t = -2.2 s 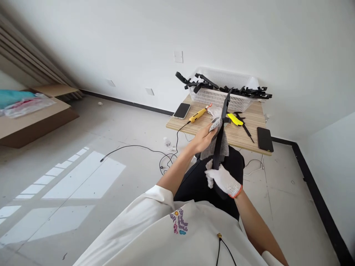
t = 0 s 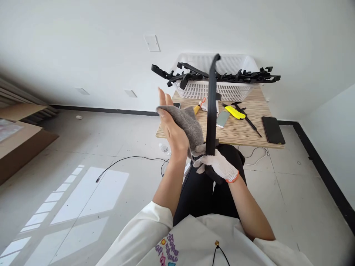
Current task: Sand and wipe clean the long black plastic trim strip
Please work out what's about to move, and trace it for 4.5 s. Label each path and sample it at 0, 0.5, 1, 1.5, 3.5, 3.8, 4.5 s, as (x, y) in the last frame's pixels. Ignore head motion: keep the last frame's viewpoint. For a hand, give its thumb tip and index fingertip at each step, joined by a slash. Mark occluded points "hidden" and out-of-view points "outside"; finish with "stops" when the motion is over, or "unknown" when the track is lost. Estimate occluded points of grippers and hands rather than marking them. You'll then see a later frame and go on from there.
long black plastic trim strip: (211, 118) (216, 116) (220, 114) (217, 111) hidden (214, 97) (217, 100)
grey wiping cloth: (186, 126) (211, 139) (201, 143) (206, 139) (212, 121) (212, 125) (204, 137)
left hand: (179, 115)/(187, 91) (210, 152)/(216, 135) (209, 162)/(214, 161) (219, 159)/(217, 138) (217, 138)/(221, 129) (216, 135)/(210, 127) (212, 139)/(213, 138)

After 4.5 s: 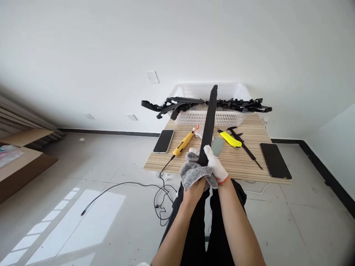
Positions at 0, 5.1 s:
long black plastic trim strip: (208, 132) (201, 129)
grey wiping cloth: (195, 173) (200, 156)
left hand: (205, 175)/(207, 173) (199, 162)/(199, 157)
right hand: (204, 147)/(192, 153) (210, 149)/(205, 142)

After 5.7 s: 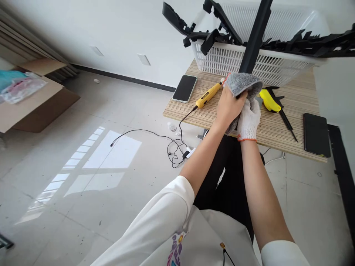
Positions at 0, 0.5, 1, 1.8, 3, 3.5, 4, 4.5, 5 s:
long black plastic trim strip: (249, 63) (245, 56) (251, 67) (256, 53) (232, 69) (227, 65) (249, 60) (255, 65) (256, 69)
grey wiping cloth: (245, 87) (235, 95) (244, 94) (244, 100) (245, 100) (237, 99) (245, 101) (247, 93) (250, 91)
left hand: (245, 90)/(242, 77) (236, 58)/(234, 69) (239, 65)/(229, 64) (253, 68)/(257, 70) (245, 70)/(244, 73) (236, 65)/(230, 86) (248, 64)/(251, 84) (256, 81)/(251, 88) (256, 82)/(251, 92)
right hand: (245, 99)/(241, 93) (240, 103)/(250, 91) (247, 101)/(276, 90) (248, 86)/(244, 78) (250, 88)/(251, 89) (243, 98)/(239, 100) (250, 93)/(241, 93) (250, 91)/(246, 93) (251, 92)/(245, 96)

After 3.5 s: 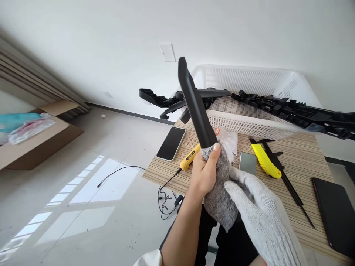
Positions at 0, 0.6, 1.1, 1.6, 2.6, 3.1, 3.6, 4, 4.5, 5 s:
long black plastic trim strip: (208, 140) (232, 139) (242, 135) (244, 137) (249, 138) (245, 136) (243, 135) (240, 135) stops
grey wiping cloth: (221, 188) (231, 193) (237, 166) (240, 162) (244, 159) (240, 157) (238, 156) (236, 152) (236, 153) (235, 156)
left hand: (217, 145)/(215, 161) (229, 155)/(238, 167) (244, 161)/(240, 160) (244, 161)/(241, 164) (249, 164)/(246, 160) (243, 162)/(242, 158) (242, 161)/(240, 156) (239, 157)/(236, 149) (238, 155)/(237, 149) (235, 151)/(234, 153)
right hand: (230, 182)/(227, 174) (238, 179)/(229, 168) (240, 164)/(237, 158) (242, 163)/(237, 158) unknown

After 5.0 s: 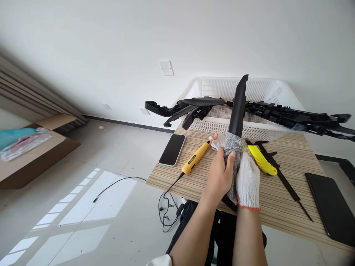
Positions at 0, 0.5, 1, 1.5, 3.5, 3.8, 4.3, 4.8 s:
long black plastic trim strip: (234, 136) (228, 128) (232, 123) (257, 119) (241, 125) (240, 127) (242, 128) (244, 129)
grey wiping cloth: (234, 157) (233, 142) (236, 142) (249, 148) (235, 144) (236, 145) (237, 149) (241, 152)
left hand: (233, 152)/(233, 154) (238, 141)/(235, 142) (236, 140)/(234, 143) (251, 163)/(245, 146) (237, 169)/(233, 156) (233, 168)/(228, 152) (225, 161)/(229, 153) (233, 165)/(230, 155)
right hand: (243, 154)/(235, 149) (239, 159)/(243, 145) (234, 158)/(246, 143) (258, 159)/(259, 147) (237, 157)/(234, 149) unknown

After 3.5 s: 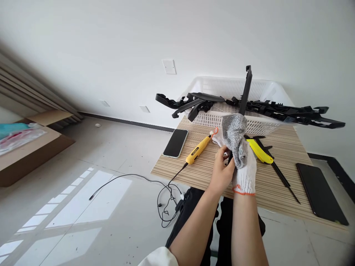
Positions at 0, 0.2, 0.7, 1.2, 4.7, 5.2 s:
grey wiping cloth: (235, 136) (235, 137) (236, 141) (240, 141) (226, 134) (228, 139)
left hand: (237, 156)/(233, 146) (233, 156)/(229, 142) (226, 149)/(229, 143) (234, 152)/(231, 145) unknown

